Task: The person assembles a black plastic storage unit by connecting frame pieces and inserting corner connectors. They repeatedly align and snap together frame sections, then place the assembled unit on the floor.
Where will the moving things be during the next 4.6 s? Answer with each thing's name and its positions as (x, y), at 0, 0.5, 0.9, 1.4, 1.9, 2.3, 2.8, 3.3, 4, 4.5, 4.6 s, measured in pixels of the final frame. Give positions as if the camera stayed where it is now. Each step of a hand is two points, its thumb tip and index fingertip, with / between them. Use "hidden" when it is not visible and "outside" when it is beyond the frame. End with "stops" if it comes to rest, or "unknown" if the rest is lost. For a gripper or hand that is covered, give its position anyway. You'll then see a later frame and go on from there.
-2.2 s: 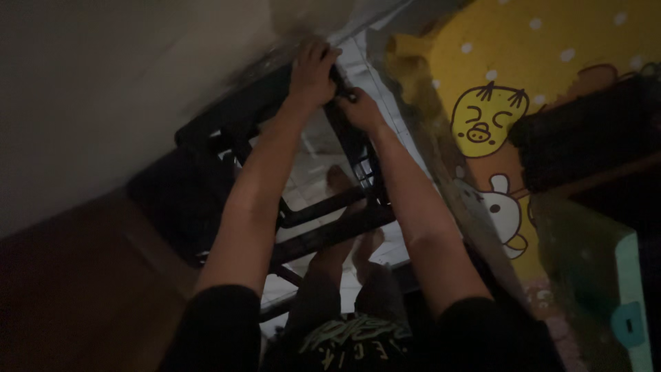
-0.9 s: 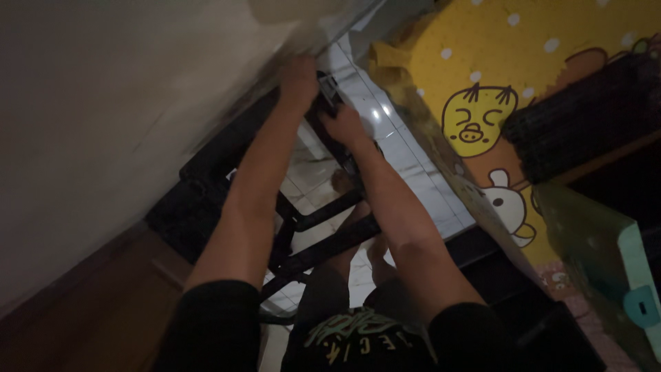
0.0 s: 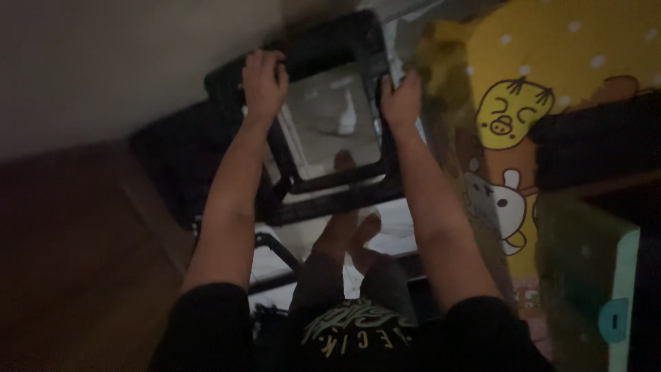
black square plastic top frame: (313, 119) (313, 120) (340, 125) (342, 127) (345, 132) (350, 133) (343, 130) (336, 130) (326, 126) (323, 120) (324, 120)
black square plastic base frame with posts: (325, 124) (311, 131) (319, 131) (324, 130) (328, 132) (331, 131) (333, 129) (330, 133) (336, 132) stops
left hand: (280, 66)/(280, 57) (209, 107)/(201, 101) (242, 97)/(233, 80) (244, 92)/(238, 75) (249, 98)/(242, 71) (252, 94)/(245, 72) (243, 89)/(242, 77) (249, 121)/(251, 118) (263, 155)/(256, 149) (289, 192)/(274, 185) (285, 193)/(265, 180)
right hand: (386, 75)/(404, 71) (288, 120)/(293, 113) (253, 124)/(265, 112) (241, 116)/(264, 125) (248, 111)/(258, 115) (239, 111)/(264, 118) (240, 116)/(249, 119) (252, 125)/(266, 105) (400, 177)/(433, 166) (397, 171)/(434, 162) (400, 172)/(437, 158)

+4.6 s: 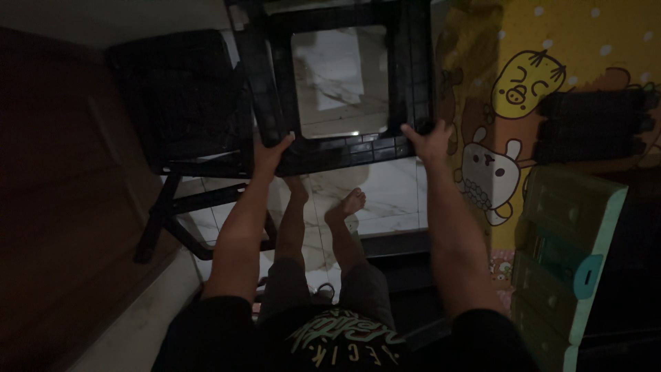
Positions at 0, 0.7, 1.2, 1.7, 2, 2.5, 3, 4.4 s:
black square plastic top frame: (336, 67) (345, 72) (343, 68) (341, 73) (341, 72) (347, 71) (349, 78) (564, 60)
left hand: (291, 137)/(267, 125) (280, 146)/(277, 131) (278, 149)/(271, 148) (276, 141)/(265, 132) (277, 142)/(277, 137) (259, 132)/(275, 127) (258, 141)/(282, 135) (295, 134)/(299, 142)
right hand: (405, 130)/(440, 120) (428, 135)/(435, 139) (429, 135)/(431, 140) (426, 134)/(432, 138) (430, 137)/(435, 141) (431, 126)/(427, 124) (438, 128)/(430, 127) (535, 151)/(531, 137)

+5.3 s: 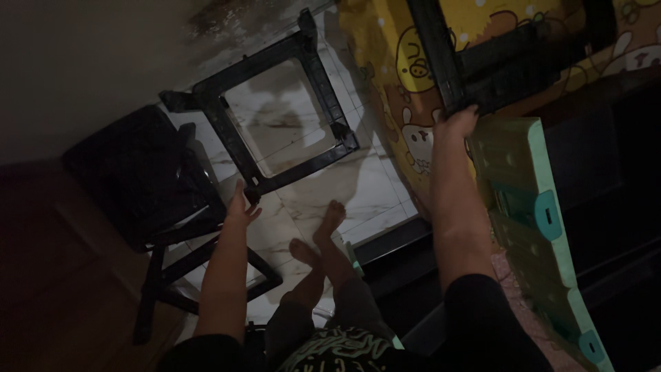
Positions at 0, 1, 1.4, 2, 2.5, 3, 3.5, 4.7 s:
black square plastic top frame: (511, 26) (562, 31) (560, 30) hidden hidden hidden hidden hidden
black plastic corner post: (251, 192) (278, 164) (250, 178) (251, 200) (238, 201) (243, 216) (282, 220) (267, 216)
left hand: (240, 179)/(243, 190) (292, 159)/(277, 149) (252, 168)/(239, 165) (262, 214)/(239, 192) (249, 209)/(230, 190) (245, 222)/(231, 211) (291, 230)/(276, 209) (247, 200)/(253, 195)
right hand: (475, 106)/(472, 101) (558, 83)/(553, 77) (568, 57)/(598, 63) (345, 153)/(355, 138) (351, 150)/(370, 134) (347, 151)/(362, 140) (306, 230)/(309, 196) (252, 223)/(248, 205)

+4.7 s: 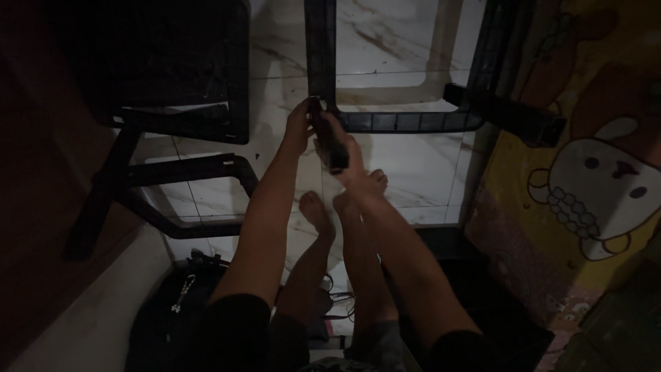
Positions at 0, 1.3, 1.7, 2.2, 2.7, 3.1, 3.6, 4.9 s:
black plastic corner post: (329, 139) (308, 138) (316, 135) (307, 147) (307, 146) (347, 148) (363, 137) (261, 125)
left hand: (305, 103)/(313, 100) (307, 94)/(317, 99) (304, 92)/(313, 97) (306, 92)/(317, 95) (308, 96)/(317, 99) (306, 94)/(318, 91) (312, 102)/(316, 94) (318, 106)/(326, 94)
right hand: (318, 142)/(325, 113) (308, 145)/(314, 106) (304, 140)/(313, 104) (310, 146)/(311, 112) (303, 148)/(311, 109) (341, 147)/(351, 133) (384, 130)/(383, 124) (313, 125)/(316, 89)

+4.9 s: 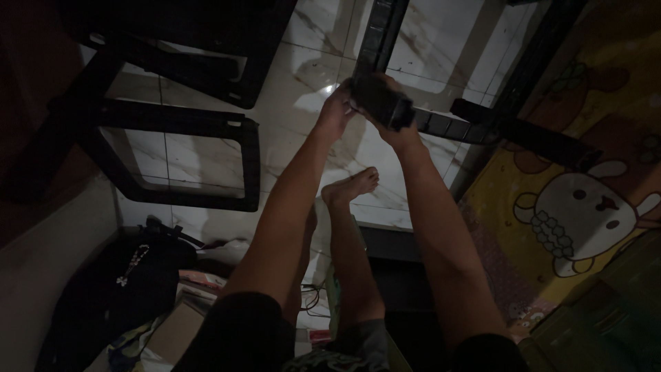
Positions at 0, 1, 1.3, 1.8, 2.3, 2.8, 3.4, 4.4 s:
black plastic corner post: (380, 101) (368, 107) (380, 114) (380, 114) (440, 162) (440, 162) (440, 162) hidden
left hand: (349, 90)/(358, 80) (339, 76)/(351, 80) (327, 83)/(343, 88) (308, 73)/(320, 70) (339, 155)/(337, 151) (462, 200)/(459, 160) (559, 333)/(537, 268) outside/(309, 367)
right hand: (356, 110)/(374, 73) (435, 135)/(445, 130) (459, 154)/(449, 157) (451, 141)/(438, 138) (413, 175)/(402, 160) (492, 233)/(481, 179) (576, 354)/(552, 293) unknown

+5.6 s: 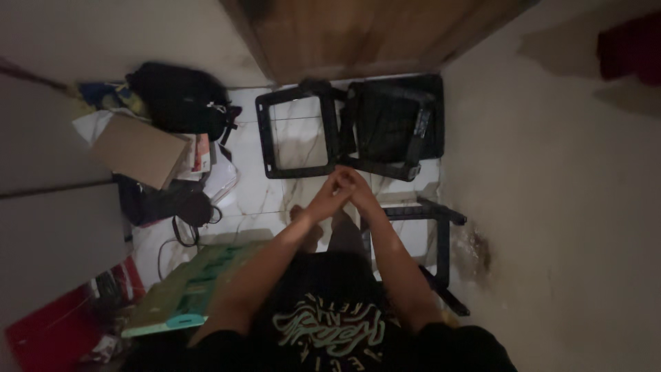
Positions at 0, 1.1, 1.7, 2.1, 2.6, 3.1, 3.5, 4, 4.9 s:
left hand: (352, 187)/(349, 170) (387, 155)/(386, 152) (409, 165)/(411, 151) (405, 163)/(398, 147) (388, 170)/(388, 161) (392, 204)/(393, 193) (433, 296)/(436, 281) outside outside
right hand: (340, 177)/(338, 168) (381, 169)/(384, 162) (413, 164)/(408, 156) (420, 166)/(405, 158) (397, 170)/(385, 160) (400, 228)/(387, 203) (434, 310)/(437, 287) outside outside

